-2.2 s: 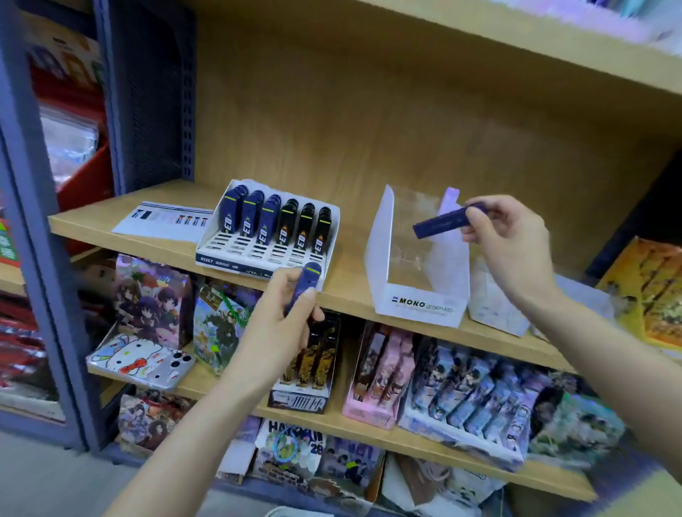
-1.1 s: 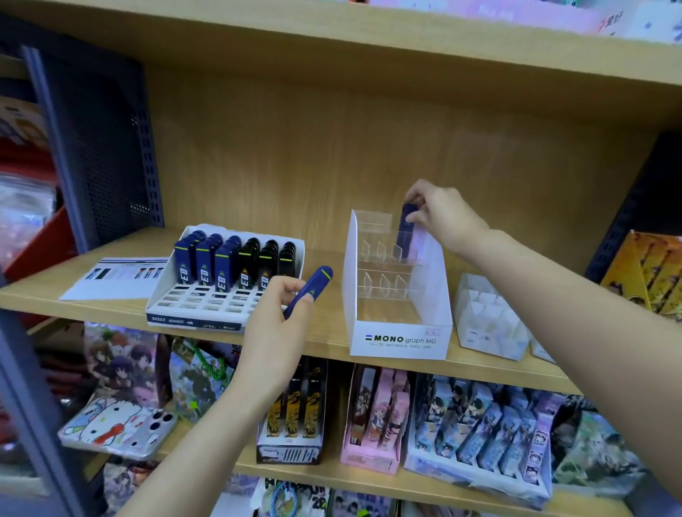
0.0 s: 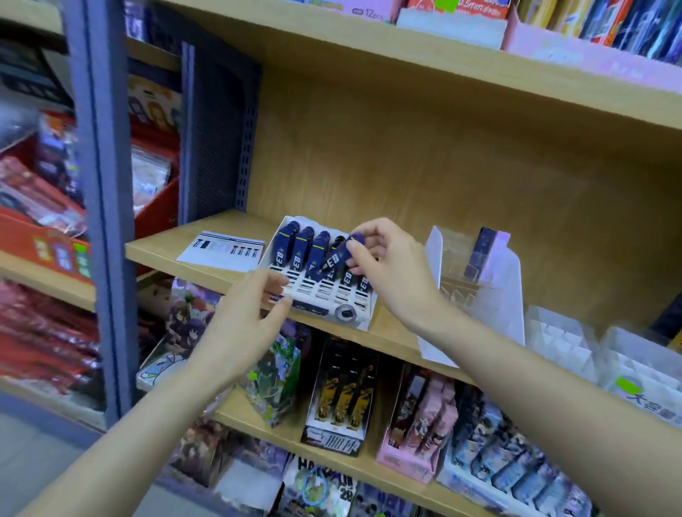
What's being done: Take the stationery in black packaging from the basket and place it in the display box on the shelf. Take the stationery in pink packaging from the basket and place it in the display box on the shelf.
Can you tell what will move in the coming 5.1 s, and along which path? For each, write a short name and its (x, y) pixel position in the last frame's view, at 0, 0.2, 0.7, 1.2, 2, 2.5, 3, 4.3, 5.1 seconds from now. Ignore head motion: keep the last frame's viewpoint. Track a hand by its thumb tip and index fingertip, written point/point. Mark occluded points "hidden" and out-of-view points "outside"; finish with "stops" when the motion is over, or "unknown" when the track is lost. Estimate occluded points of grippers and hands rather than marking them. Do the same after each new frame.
blue EB lead tube: (338, 257) (311, 242) (301, 251) (299, 259) stops
left hand: (288, 293)/(291, 280) (290, 304)/(293, 279) (291, 309)/(294, 283) (293, 297)/(298, 279) (272, 369)/(272, 360) outside outside outside outside
right hand: (350, 241)/(351, 240) (316, 223)/(311, 221) (305, 230)/(299, 232) (300, 240)/(300, 235) (337, 317)/(333, 311) outside outside outside outside

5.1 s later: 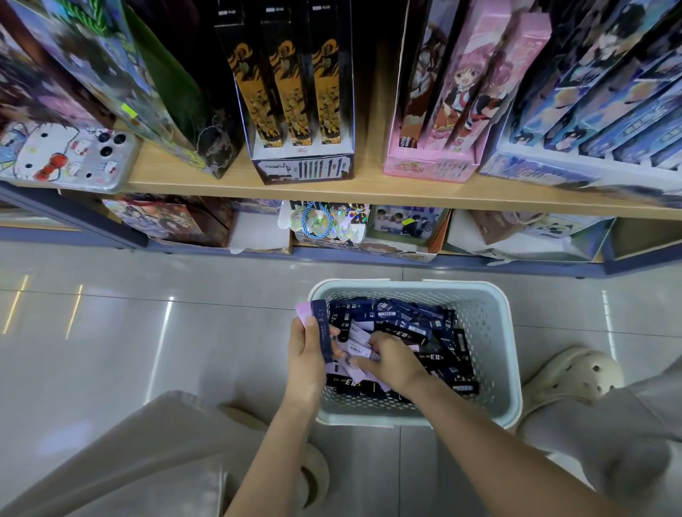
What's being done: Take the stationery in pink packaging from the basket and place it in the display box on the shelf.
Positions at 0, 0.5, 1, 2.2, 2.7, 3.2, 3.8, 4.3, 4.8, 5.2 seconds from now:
navy rectangular lead case: (322, 329) (333, 331) (324, 347) (337, 347) (337, 351) (312, 345) (158, 281) outside hidden hidden
pink lead case: (305, 313) (321, 331) hidden hidden hidden hidden hidden hidden hidden hidden
lavender lead case: hidden (378, 351) (330, 339) (359, 371) (358, 373) (332, 346) (198, 281) outside hidden hidden
navy rectangular lead case: hidden hidden hidden hidden (410, 329) (389, 355) (383, 341) hidden hidden hidden
blue EB lead tube: hidden hidden hidden hidden hidden (371, 343) (286, 297) (50, 8) hidden hidden
black EB lead tube: hidden hidden hidden hidden (395, 322) (356, 342) (248, 291) outside hidden hidden
left hand: (309, 314)/(326, 322) (338, 329)/(336, 344) (344, 344)/(343, 360) (362, 344)/(367, 353) (371, 352)/(373, 357) (365, 335)/(358, 354) (254, 258)/(230, 302) outside unknown
right hand: (353, 358)/(367, 352) (377, 357)/(379, 340) (378, 345)/(378, 356) (407, 336)/(415, 316) (399, 338)/(407, 342) (365, 375)/(368, 355) (360, 359)/(347, 355) unknown

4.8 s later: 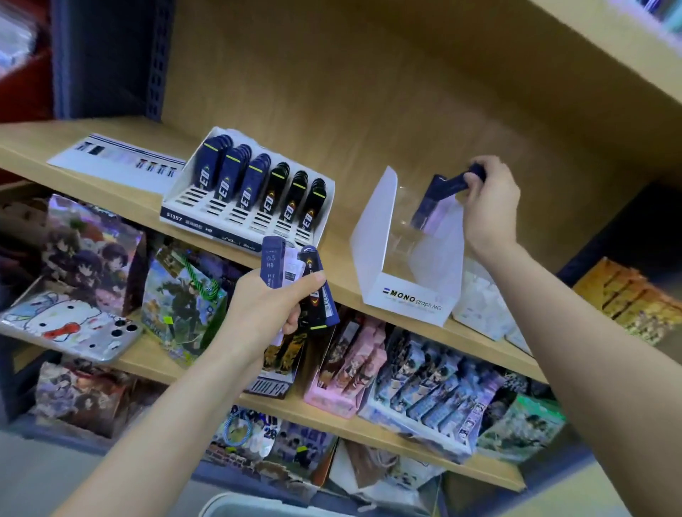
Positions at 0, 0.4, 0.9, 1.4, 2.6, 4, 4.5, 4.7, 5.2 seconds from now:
navy rectangular lead case: (272, 264) (279, 263) (267, 276) (234, 299) (103, 288) (29, 285) (136, 294) (157, 297) (154, 307)
lavender lead case: (292, 269) (298, 269) (288, 282) (257, 303) (134, 289) (66, 291) (162, 297) (182, 301) (185, 313)
navy rectangular lead case: (456, 183) (430, 201) stops
blue EB lead tube: (327, 301) (333, 299) (323, 309) (298, 322) (245, 171) (251, 184) stops
black EB lead tube: (312, 289) (318, 288) (308, 300) (277, 328) (165, 312) (120, 294) (277, 229) (311, 183) (290, 198)
left hand: (321, 275)/(301, 290) (325, 274)/(313, 282) (316, 286)/(308, 291) (287, 308)/(273, 323) (170, 288)/(180, 300) (120, 269)/(84, 305) (193, 287)/(183, 309) (194, 285)/(196, 301) (193, 301)/(199, 301)
right hand: (478, 177)/(469, 164) (442, 189)/(440, 173) (426, 191)/(419, 175) (289, 318)/(281, 309) (244, 143)/(230, 142) (141, 319)/(155, 314) (300, 234)/(295, 242) (336, 182)/(333, 188) (293, 178)/(290, 186)

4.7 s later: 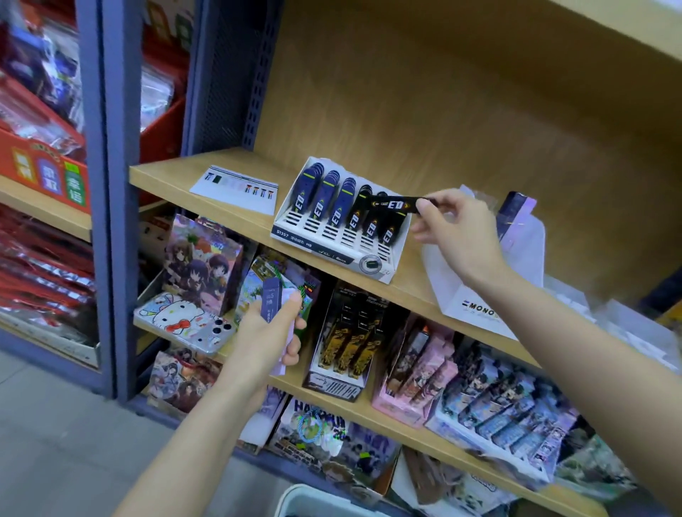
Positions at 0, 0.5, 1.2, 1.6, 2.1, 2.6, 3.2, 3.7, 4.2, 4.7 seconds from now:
navy rectangular lead case: (271, 300) (266, 308) (269, 311) (271, 312) (264, 316) (266, 304) (335, 311) (387, 311) (405, 308) (400, 308)
pink lead case: hidden hidden hidden hidden hidden (287, 303) (350, 311) hidden hidden hidden
lavender lead case: (289, 304) (289, 314) (295, 313) (296, 318) (323, 304) (317, 315) (419, 296) (550, 213) (542, 192) (477, 191)
lavender lead case: hidden hidden hidden hidden (276, 337) (280, 303) (350, 306) (406, 308) (427, 304) (420, 304)
black EB lead tube: (399, 204) (375, 217) (358, 213) stops
left hand: (299, 291)/(298, 305) (297, 305)/(298, 305) (298, 310)/(306, 320) (297, 314)/(303, 307) (294, 318)/(301, 318) (309, 304)/(297, 318) (363, 308)/(358, 331) (410, 314)/(405, 320) (430, 307)/(425, 307) (423, 307)/(420, 315)
right hand: (422, 202)/(417, 208) (379, 199)/(374, 206) (366, 201)/(360, 192) (356, 243)/(348, 236) (333, 302)/(331, 304) (328, 337)/(332, 313) (426, 298)/(420, 299) (568, 209)/(565, 206) (562, 189)/(554, 184) (479, 191)/(472, 178)

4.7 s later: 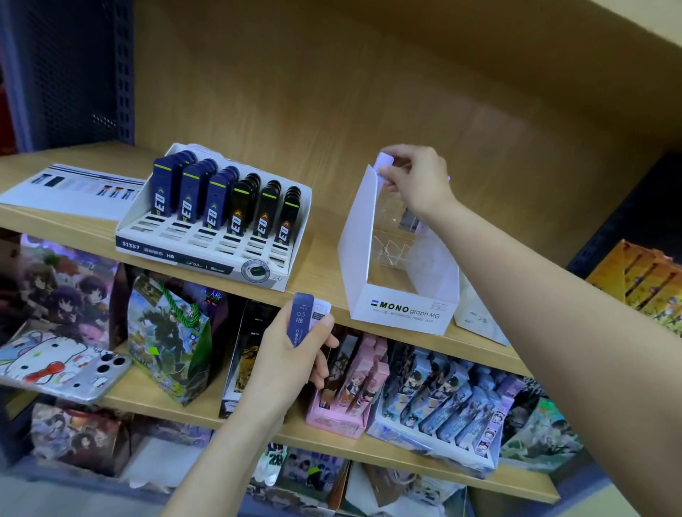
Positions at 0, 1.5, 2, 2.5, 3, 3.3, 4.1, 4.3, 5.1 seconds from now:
navy rectangular lead case: (299, 319) (231, 355) (259, 324) (275, 311) (271, 314) (265, 314) (297, 305) (324, 276) (364, 274)
pink lead case: hidden (239, 375) (270, 331) (290, 317) (289, 320) (285, 324) (446, 213) (475, 178) (469, 200)
lavender lead case: (319, 312) (272, 350) (399, 248) (389, 173) (380, 169) stops
left hand: (327, 314)/(324, 324) (271, 364)/(271, 347) (286, 319)/(281, 330) (296, 330)/(287, 325) (295, 317)/(294, 322) (291, 317)/(297, 328) (310, 301)/(301, 323) (335, 275)/(325, 296) (362, 268)/(374, 278)
right hand: (387, 170)/(379, 157) (275, 360)/(279, 330) (427, 229)/(413, 231) (394, 170)/(387, 165) (391, 171)/(389, 154) (371, 202)/(357, 195) (479, 197)/(475, 198) (502, 163)/(498, 162) (409, 212)/(396, 232)

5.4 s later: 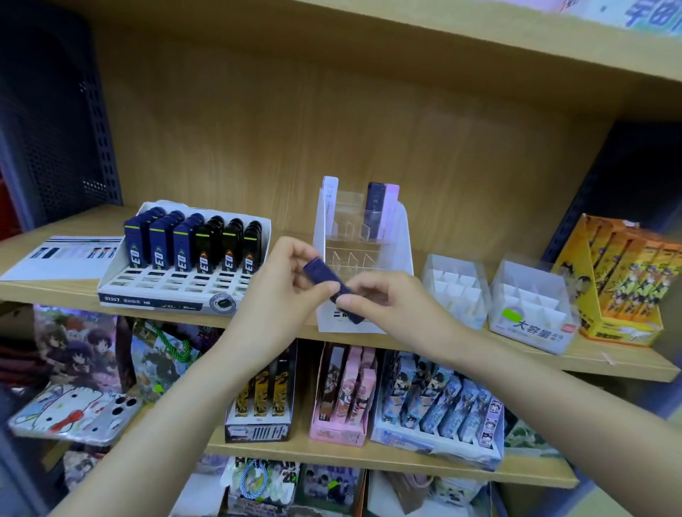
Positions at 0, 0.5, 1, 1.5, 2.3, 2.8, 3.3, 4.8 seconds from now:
navy rectangular lead case: (335, 290) (417, 203) (381, 200) (366, 215) hidden hidden hidden hidden
left hand: (336, 277)/(324, 260) (361, 216)/(363, 200) (359, 234)/(337, 229) (335, 238)/(321, 233) outside outside outside outside
right hand: (336, 297)/(334, 307) (414, 202)/(421, 203) (385, 185)/(376, 176) (381, 184)/(378, 176) outside outside outside outside

